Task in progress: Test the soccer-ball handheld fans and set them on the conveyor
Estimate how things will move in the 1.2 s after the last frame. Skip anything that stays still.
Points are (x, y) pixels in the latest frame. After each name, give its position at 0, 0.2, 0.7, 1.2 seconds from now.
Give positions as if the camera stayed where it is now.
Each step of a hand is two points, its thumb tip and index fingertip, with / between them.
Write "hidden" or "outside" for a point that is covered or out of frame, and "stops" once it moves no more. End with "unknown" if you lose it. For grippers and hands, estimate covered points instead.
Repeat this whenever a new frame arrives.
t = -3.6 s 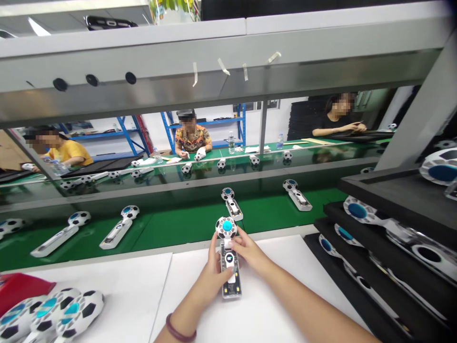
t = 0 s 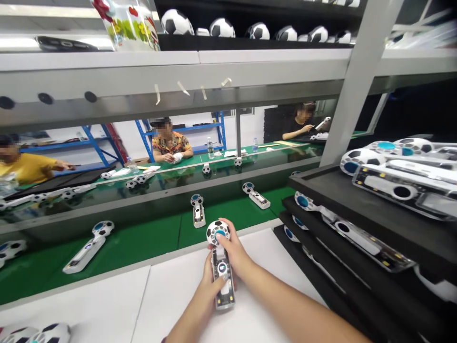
left hand: (230, 269)/(217, 248) (229, 271)/(218, 249) (226, 269)/(215, 248) (225, 277)/(213, 250)
right hand: (216, 233)/(220, 220) (217, 235)/(219, 220) (212, 253)/(205, 248) (211, 252)/(204, 247)

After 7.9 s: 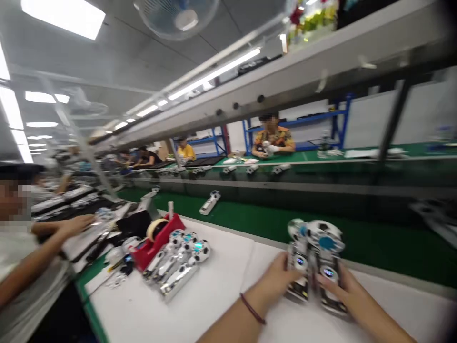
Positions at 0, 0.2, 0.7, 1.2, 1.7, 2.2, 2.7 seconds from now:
soccer-ball handheld fan: (298, 259) (285, 257) (290, 257) (293, 260) (293, 261) (293, 257) (293, 254)
left hand: (306, 279)/(300, 259) (299, 266)/(292, 253) (310, 270)/(298, 257) (314, 275)/(299, 255) (315, 276)/(301, 255) (319, 285)/(301, 255) (320, 289)/(303, 256)
right hand: (320, 272)/(319, 258) (325, 274)/(322, 255) (331, 278)/(327, 256) (333, 279)/(326, 254) (332, 279)/(328, 254) (337, 290)/(328, 255) (339, 291)/(331, 259)

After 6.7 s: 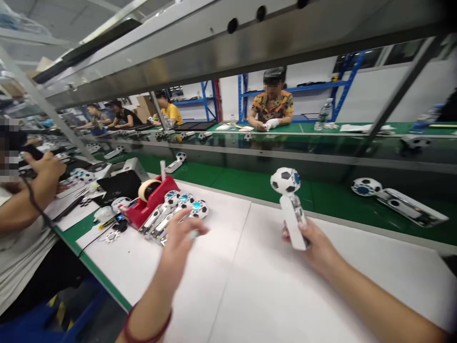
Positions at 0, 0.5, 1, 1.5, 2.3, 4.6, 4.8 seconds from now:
soccer-ball handheld fan: (291, 207) (312, 230) (311, 231) (314, 230) (319, 232) hidden (310, 169)
left hand: (194, 234)/(190, 215) (310, 198)/(295, 190) (308, 202)/(294, 193) stops
right hand: (295, 220)/(288, 216) (294, 248)/(292, 226) (302, 244)/(290, 223) (304, 244)/(289, 221) (302, 252)/(289, 224) (348, 222)/(343, 217) (344, 220)/(337, 217)

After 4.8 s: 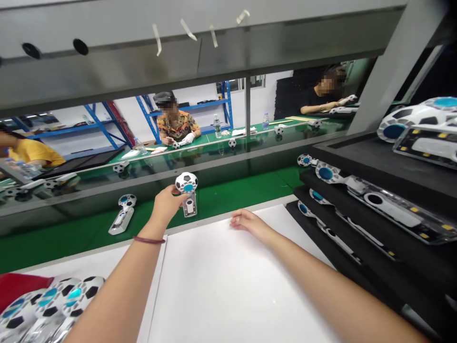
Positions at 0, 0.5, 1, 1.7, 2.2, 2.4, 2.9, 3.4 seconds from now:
soccer-ball handheld fan: (189, 194) (191, 185) stops
soccer-ball handheld fan: (123, 214) (132, 212) (163, 208) (221, 235) (218, 240) stops
left hand: (184, 193)/(177, 191) (128, 215)/(127, 217) (166, 210)/(169, 215) (228, 257)/(215, 239) (226, 252)/(219, 241) (224, 251)/(220, 239) (223, 252)/(218, 239) (222, 256)/(219, 240)
right hand: (234, 219)/(233, 217) (230, 224)/(227, 225) (231, 227)/(225, 219) (233, 230)/(219, 211) (229, 235)/(214, 220) stops

